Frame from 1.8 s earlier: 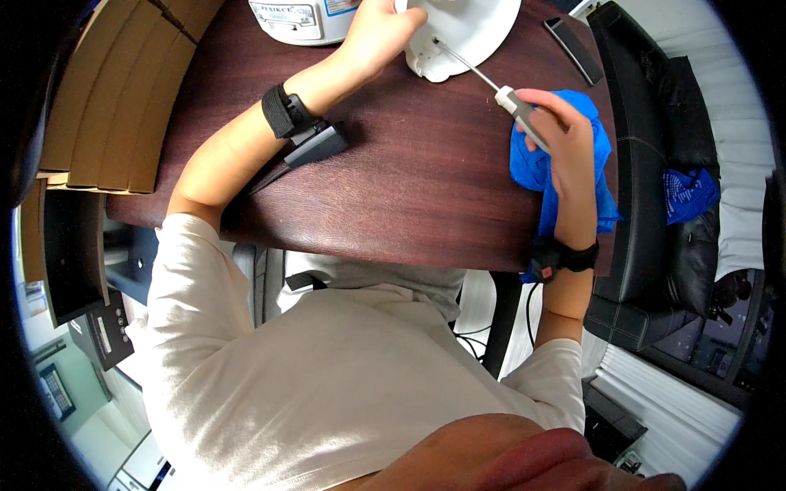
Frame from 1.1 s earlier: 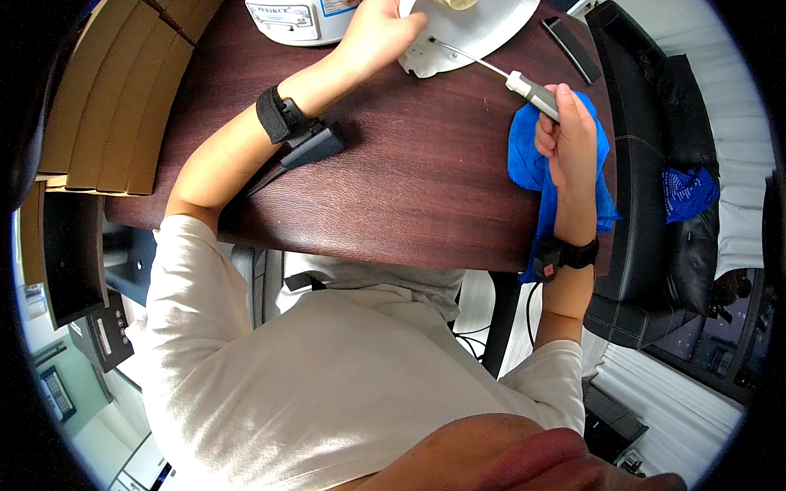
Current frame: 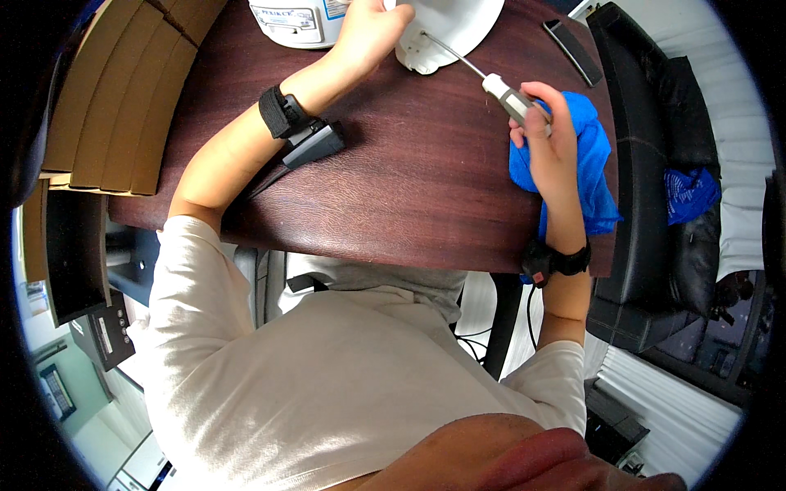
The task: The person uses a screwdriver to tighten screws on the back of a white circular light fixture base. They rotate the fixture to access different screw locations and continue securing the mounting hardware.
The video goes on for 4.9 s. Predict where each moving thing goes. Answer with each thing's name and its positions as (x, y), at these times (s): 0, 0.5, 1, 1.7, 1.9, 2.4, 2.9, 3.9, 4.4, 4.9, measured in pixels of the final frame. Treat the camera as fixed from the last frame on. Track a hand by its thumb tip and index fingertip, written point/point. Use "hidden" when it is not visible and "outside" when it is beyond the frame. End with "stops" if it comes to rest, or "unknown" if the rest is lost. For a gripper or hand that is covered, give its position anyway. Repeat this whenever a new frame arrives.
gray and white screwdriver: (493, 83) (500, 77) (497, 79) (501, 78) (503, 76) (501, 75) (497, 81) (501, 80) (499, 82) (509, 91)
small metal screw: (422, 33) (425, 32) (424, 35) (425, 37) (426, 35) (425, 34) (424, 32) (425, 34) (427, 32) (450, 25)
right hand: (519, 111)/(523, 90) (540, 97)/(535, 85) (521, 108)/(537, 86) (567, 96)/(535, 91) (563, 99)/(536, 96) (542, 104)/(548, 90) (539, 100)/(546, 84) (546, 97)/(539, 88) (525, 103)/(535, 88) (515, 107)/(513, 100)

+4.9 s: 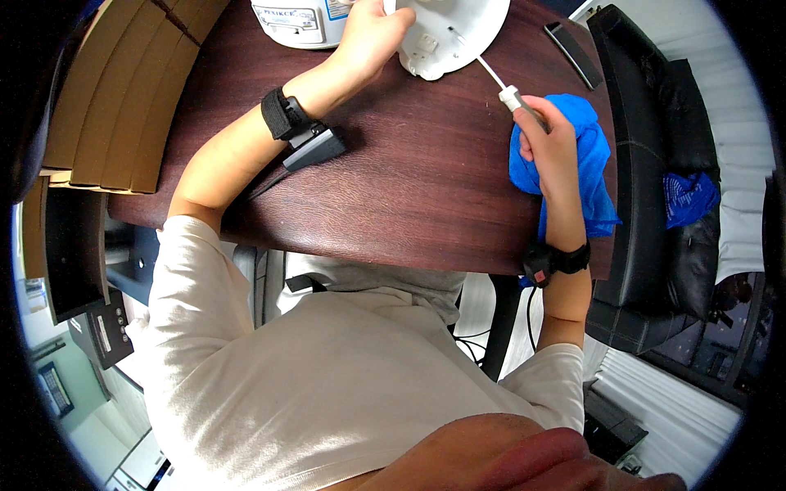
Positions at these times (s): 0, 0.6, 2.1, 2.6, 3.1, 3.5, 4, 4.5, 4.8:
white round plastic fixture base: (452, 21) (448, 30) (494, 61) (494, 61) (494, 61) (494, 61) (494, 61) (487, 46) (491, 44)
gray and white screwdriver: (508, 95) (514, 90) (576, 84) (591, 88) (594, 86) (591, 88) (586, 84) (562, 80) (567, 80)
small metal screw: (451, 28) (436, 103) hidden hidden (452, 142) hidden hidden hidden hidden
left hand: (409, 13)/(415, 0) (411, 14)/outside (436, 100)/(440, 82) (438, 106)/(441, 100) (442, 139)/(452, 129) (448, 130)/(448, 124) (416, 34)/(412, 23) (402, 58)/(396, 39) (413, 53)/(417, 48)
right hand: (514, 111)/(512, 104) (500, 117)/(501, 109) (548, 89)/(549, 100) (565, 86)/(564, 92) (568, 85)/(567, 95) (565, 86)/(565, 96) (559, 85)/(558, 93) (541, 85)/(539, 79) (545, 84)/(541, 81)

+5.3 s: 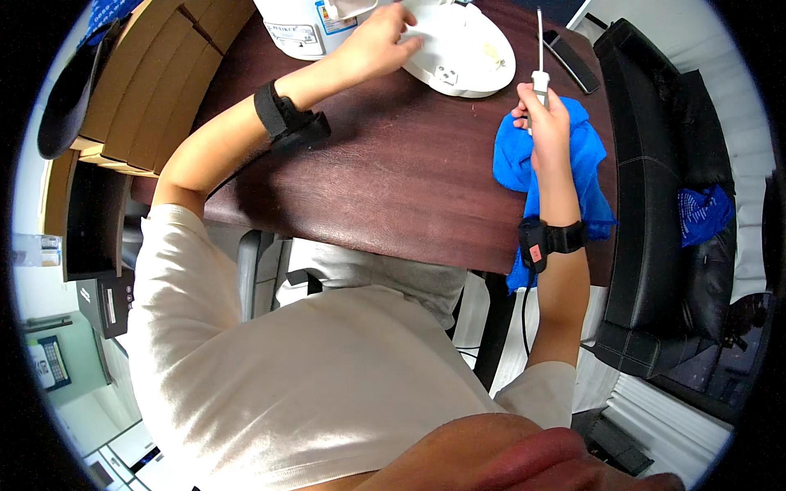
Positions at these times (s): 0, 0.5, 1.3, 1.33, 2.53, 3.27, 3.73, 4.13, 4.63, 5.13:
white round plastic fixture base: (452, 45) (449, 45) (379, 82) (376, 82) (368, 80) (370, 78) (371, 84) (371, 84) (372, 84) (368, 67)
gray and white screwdriver: (540, 79) (499, 94) (483, 146) (482, 141) (463, 163) (450, 159) (472, 170) (460, 169) (455, 170) (446, 162)
left hand: (424, 43)/(419, 25) (413, 47)/(412, 54) (371, 89)/(383, 76) (371, 89)/(384, 76) (369, 88)/(386, 67) (373, 92)/(388, 72) (373, 94)/(390, 75) (372, 97)/(389, 76) (372, 99)/(389, 76) (368, 94)/(383, 70)
right hand: (522, 85)/(520, 88) (498, 112)/(502, 110) (499, 167)/(499, 141) (500, 165)/(500, 139) (472, 196)/(482, 164) (472, 156)/(459, 182) (509, 169)/(488, 199) (500, 174)/(477, 203) (493, 175)/(475, 208) (475, 170)/(450, 184)

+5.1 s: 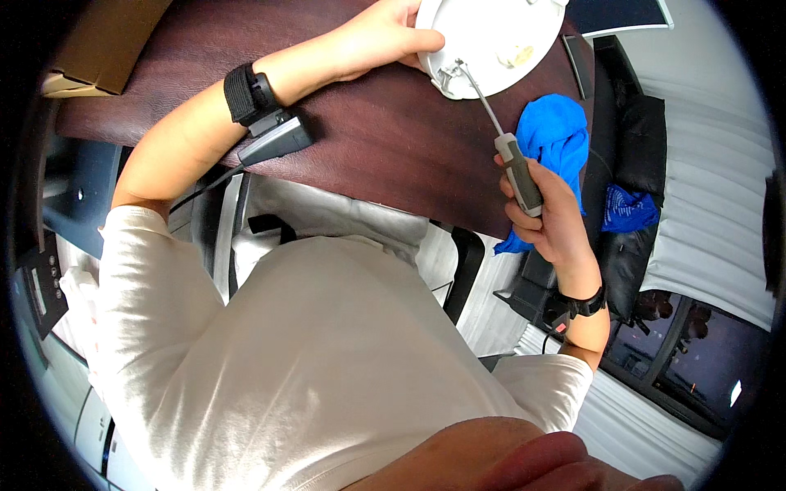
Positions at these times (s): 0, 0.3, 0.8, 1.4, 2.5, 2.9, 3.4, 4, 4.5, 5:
white round plastic fixture base: (490, 27) (489, 15) (487, 14) (482, 7) stops
gray and white screwdriver: (505, 141) (498, 118) (495, 113) (493, 110) (511, 94) (480, 115) (474, 112) (472, 113) (476, 114) (490, 110)
left hand: (437, 39)/(455, 19) (425, 23)/(444, 4) (423, 19)/outside (421, 16)/outside (415, 17)/(432, 3) (420, 19)/(438, 2) (423, 18)/(440, 2) (421, 17)/(437, 1) (422, 26)/(443, 1) (423, 19)/outside
right hand: (533, 160)/(502, 162) (527, 136)/(495, 141) (505, 136)/(508, 132) (509, 127)/(490, 127) (520, 120)/(531, 97) (502, 133)/(474, 129) (495, 132)/(465, 126) (492, 133)/(462, 127) (479, 132)/(480, 123) (501, 128)/(487, 125)

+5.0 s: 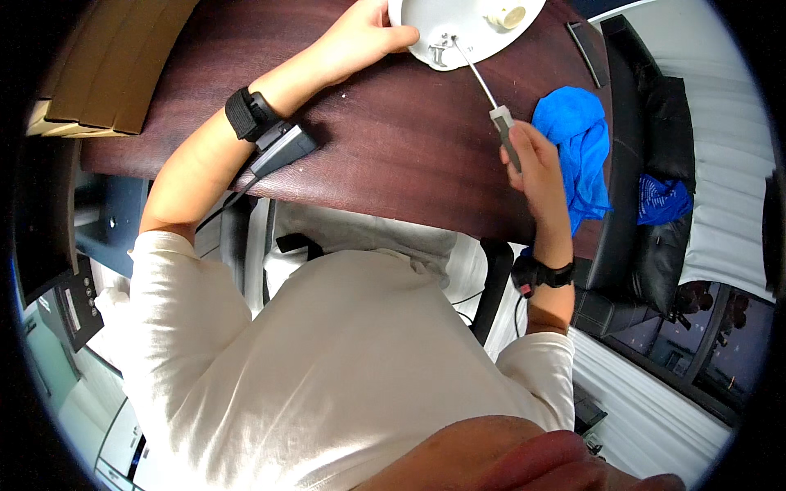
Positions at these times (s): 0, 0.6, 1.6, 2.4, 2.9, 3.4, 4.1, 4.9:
gray and white screwdriver: (499, 113) (479, 116) (484, 114) (508, 103) (487, 116) (505, 102) (485, 114) (490, 117)
left hand: (415, 30)/(430, 6) (411, 30)/(422, 5) (410, 29)/(423, 6) (409, 31)/(423, 8) (410, 29)/(424, 7) (408, 31)/(422, 10) (420, 34)/outside (416, 33)/outside
right hand: (511, 130)/(499, 129) (493, 132)/(471, 135) (500, 128)/(478, 135) (517, 121)/(525, 108) (505, 128)/(484, 136) (511, 126)/(526, 113) (492, 129)/(493, 142) (501, 131)/(486, 136)

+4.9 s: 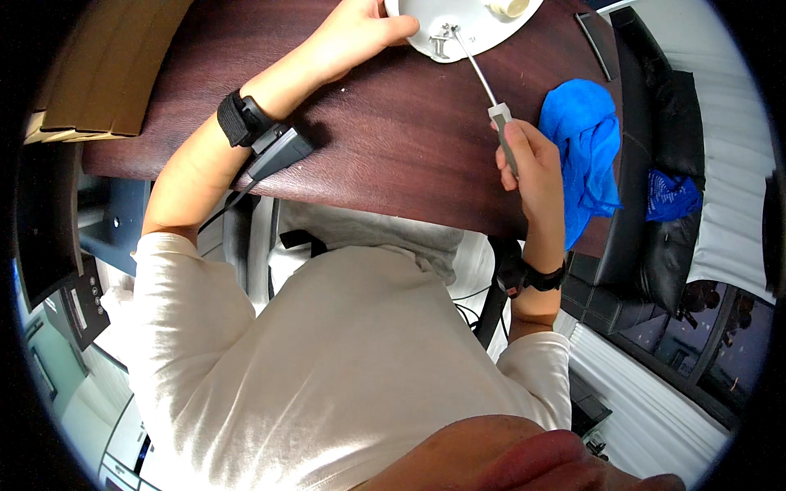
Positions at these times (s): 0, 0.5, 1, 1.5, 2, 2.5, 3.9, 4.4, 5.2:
gray and white screwdriver: (497, 110) (484, 109) (480, 113) (470, 113) (507, 96) (493, 122) (518, 106) (487, 122) (491, 121)
right hand: (509, 126)/(493, 130) (508, 121)/(472, 134) (505, 126)/(466, 137) (491, 125)/(449, 147) (507, 119)/(525, 104) (508, 133)/(480, 145) (515, 124)/(515, 123) (498, 132)/(478, 154) (504, 128)/(478, 154)

